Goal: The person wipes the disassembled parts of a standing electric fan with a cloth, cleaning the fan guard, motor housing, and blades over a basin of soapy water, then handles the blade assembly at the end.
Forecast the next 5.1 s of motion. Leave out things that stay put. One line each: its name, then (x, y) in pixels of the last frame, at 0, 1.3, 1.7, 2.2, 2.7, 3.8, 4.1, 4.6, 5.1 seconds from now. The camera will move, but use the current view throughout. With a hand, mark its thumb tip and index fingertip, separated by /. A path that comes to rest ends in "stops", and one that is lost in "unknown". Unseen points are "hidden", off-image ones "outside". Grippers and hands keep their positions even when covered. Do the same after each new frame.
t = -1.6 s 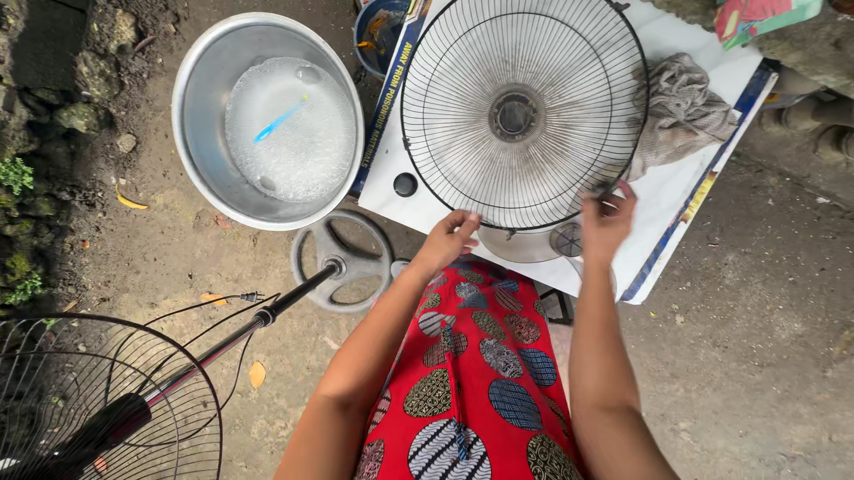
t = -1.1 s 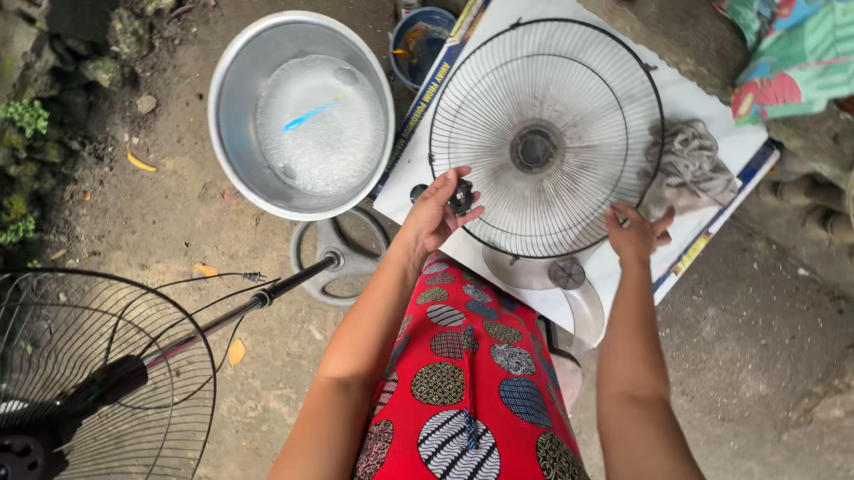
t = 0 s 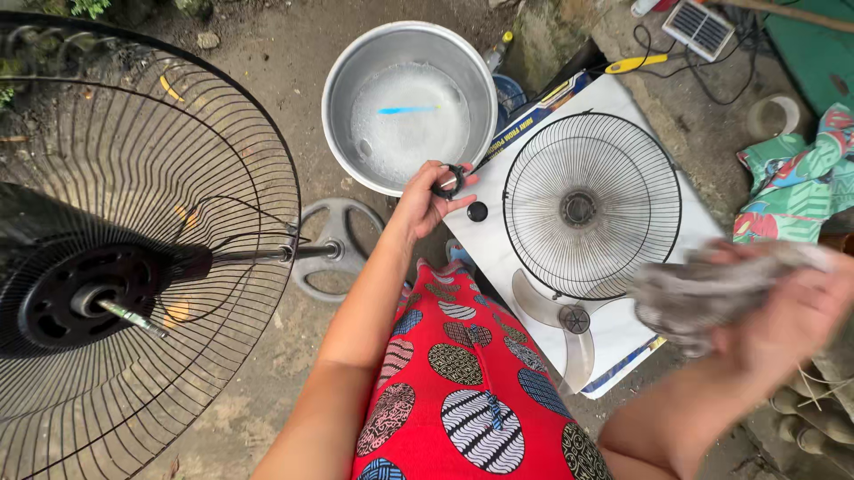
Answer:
black plastic lock ring: (447, 180) (419, 150) (431, 155) (420, 143) (405, 137) (396, 140) (409, 156) (425, 148) (427, 147)
grey cloth: (714, 291) (431, 210) (445, 195) (429, 193) (413, 223) (415, 230) (438, 200) (444, 202) (443, 209)
left hand: (441, 170)/(442, 176) (384, 165)/(406, 111) (399, 119)/(426, 121) (391, 124)/(423, 117) (377, 118)/(407, 112) (357, 120)/(397, 110) (366, 124)/(408, 120) (403, 127)/(415, 126) (398, 132)/(426, 118)
right hand: (775, 277)/(774, 262) (438, 173)/(431, 161) (442, 161)/(443, 137) (437, 170)/(425, 153) (419, 181)/(409, 171) (410, 194)/(402, 171) (431, 159)/(433, 138) (431, 146)/(440, 139) (434, 161)/(439, 146)

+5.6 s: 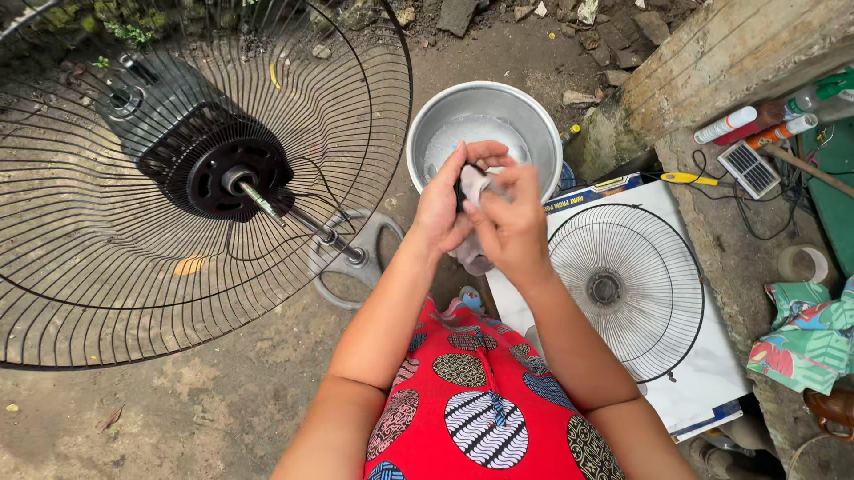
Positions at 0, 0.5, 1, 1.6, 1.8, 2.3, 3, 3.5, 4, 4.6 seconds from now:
black plastic lock ring: (463, 191) (457, 181) (459, 183) (475, 188) (479, 189) (478, 171) (509, 200) (530, 221) (586, 301) (536, 220)
grey cloth: (475, 220) (471, 215) (473, 191) (496, 185) (499, 192) (479, 238) (486, 189) (549, 271) (739, 476) (701, 377)
left hand: (456, 144)/(497, 153) (452, 139)/(495, 137) (457, 145)/(503, 142) (468, 151)/(500, 156) (465, 151)/(494, 163) (461, 161)/(474, 160) (469, 168)/(475, 168) (511, 207)/(517, 213) (581, 280)/(583, 286) (516, 210)/(526, 208)
right hand: (476, 210)/(485, 205) (467, 204)/(481, 203) (448, 217)/(468, 197) (477, 205)/(494, 181) (479, 207)/(491, 181) (515, 178)/(523, 178) (477, 202)/(489, 194) (536, 262)/(547, 253) outside (600, 251)/(624, 216)

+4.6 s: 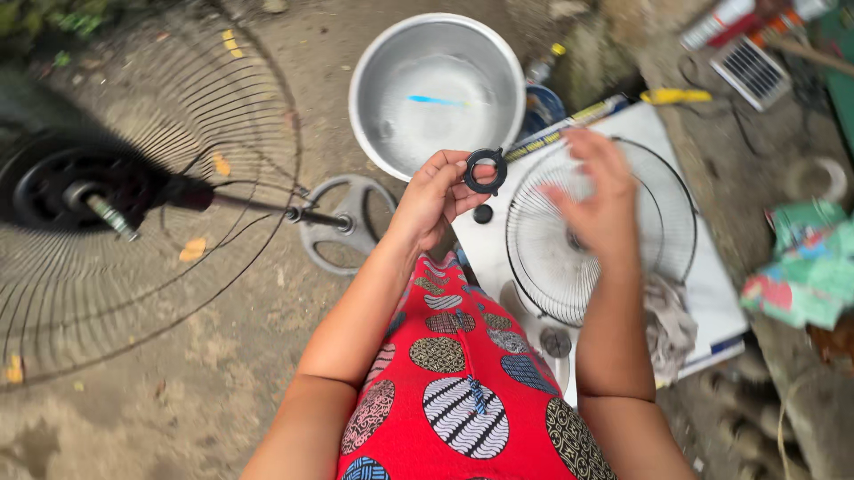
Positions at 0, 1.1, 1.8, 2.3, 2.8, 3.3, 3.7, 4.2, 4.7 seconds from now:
black plastic lock ring: (484, 171) (222, 169) (224, 160) (183, 141) (185, 128) (185, 127) (184, 125) stops
black wire rear fan guard: (113, 193) (113, 193) (113, 193) (113, 193) (113, 193) (166, 87) stops
left hand: (459, 164)/(472, 159) (152, 207)/(201, 215) (190, 174)/(189, 163) (141, 184)/(132, 173) (20, 239)/outside outside outside stops
right hand: (558, 197)/(581, 154) (220, 200)/(203, 148) (215, 199)/(202, 140) (192, 177)/(177, 118) (187, 156)/(165, 107) (194, 150)/(161, 108) (191, 150)/(162, 105) (200, 142)/(153, 111) (180, 168)/(158, 102)

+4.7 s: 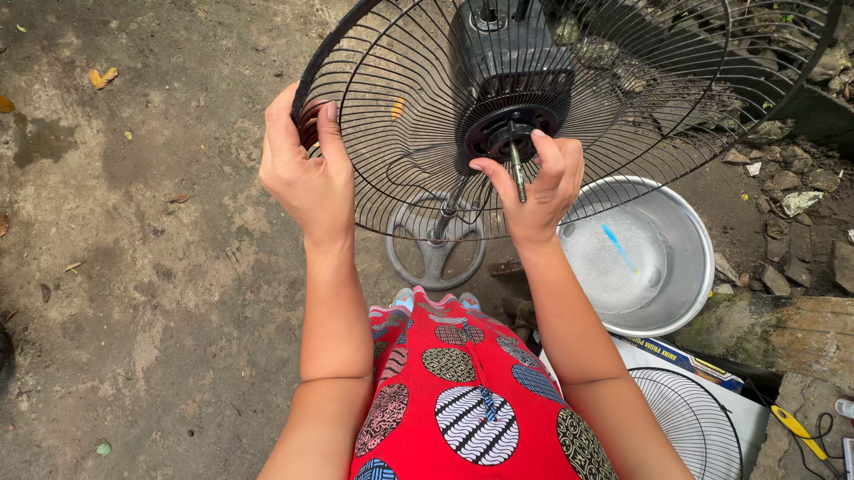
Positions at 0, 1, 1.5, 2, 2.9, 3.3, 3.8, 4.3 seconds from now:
left hand: (326, 101)/(304, 84) (330, 101)/(310, 86) (332, 101)/(310, 85) (332, 101)/(311, 86) (330, 101)/(311, 88) (331, 101)/(309, 87) (325, 105)/(306, 90) (353, 102)/(287, 74)
right hand: (475, 163)/(537, 130) (484, 159)/(540, 131) (489, 183)/(528, 163) (508, 187)/(528, 169) (518, 179)/(546, 130) (530, 169)/(534, 128) (521, 179)/(530, 133) (513, 182)/(518, 140)

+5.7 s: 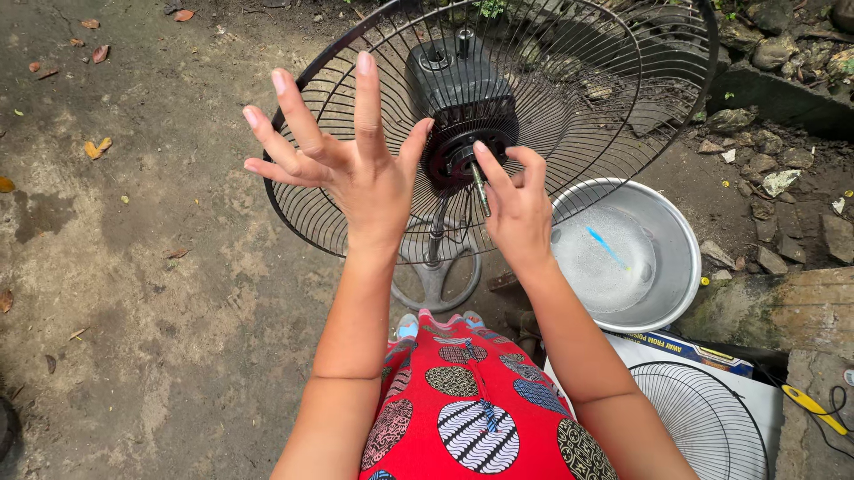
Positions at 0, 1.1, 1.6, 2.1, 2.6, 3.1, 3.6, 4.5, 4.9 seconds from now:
black wire rear fan guard: (483, 125) (484, 118) (487, 116) (488, 118) (490, 115) (490, 116) (490, 113) stops
left hand: (424, 126)/(371, 71) (425, 112)/(369, 70) (422, 117)/(374, 74) (421, 115)/(372, 76) (423, 114)/(373, 75) (416, 114)/(366, 74) (412, 112)/(359, 68) (402, 107)/(356, 67) (403, 103)/(359, 64)
right hand: (491, 191)/(485, 152) (457, 181)/(501, 149) (462, 159)/(501, 158) (458, 178)/(506, 163) (465, 178)/(489, 140) (463, 178)/(485, 140) (462, 184)/(499, 140) (459, 161)/(505, 165) (461, 162)/(507, 154)

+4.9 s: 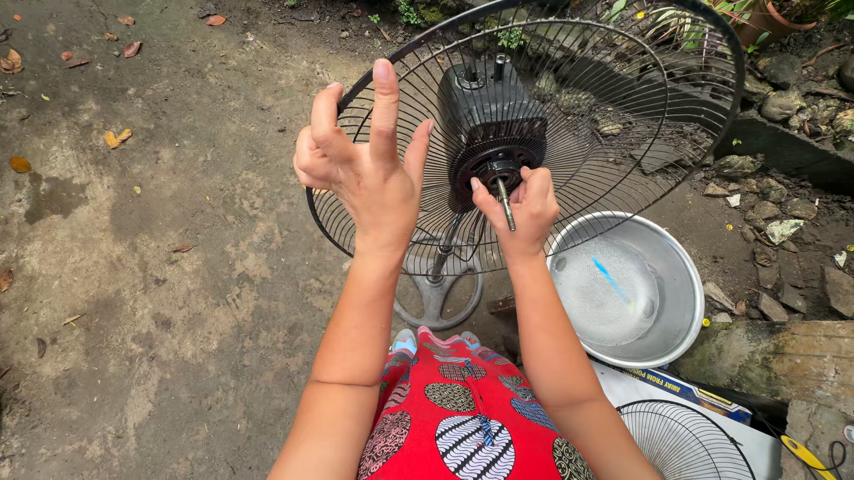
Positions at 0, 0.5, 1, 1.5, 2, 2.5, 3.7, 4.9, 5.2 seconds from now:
black plastic lock ring: (499, 176) (499, 180) (498, 181) (498, 180) (500, 187) (485, 213) stops
translucent fan blade assembly: hidden hidden hidden hidden hidden outside outside outside (624, 388)
round front fan guard: (685, 449) (685, 449) (685, 449) (685, 449) (685, 449) (685, 449) outside outside outside
black wire rear fan guard: (512, 136) (511, 140) (509, 141) (404, 167) stops
left hand: (427, 123)/(391, 83) (422, 123)/(384, 84) (420, 124)/(389, 87) (438, 157)/(401, 111) (464, 185)/(441, 134) (511, 266)/(517, 224) (546, 469)/(559, 456) (543, 431)/(558, 408) (564, 355)/(571, 336)
right hand: (474, 183)/(519, 179) (478, 196)/(522, 179) (478, 195)/(526, 191) (474, 201)/(524, 174) (479, 209)/(529, 181) (514, 301)/(563, 287) outside (588, 448)/(656, 462) (552, 371)/(613, 357)

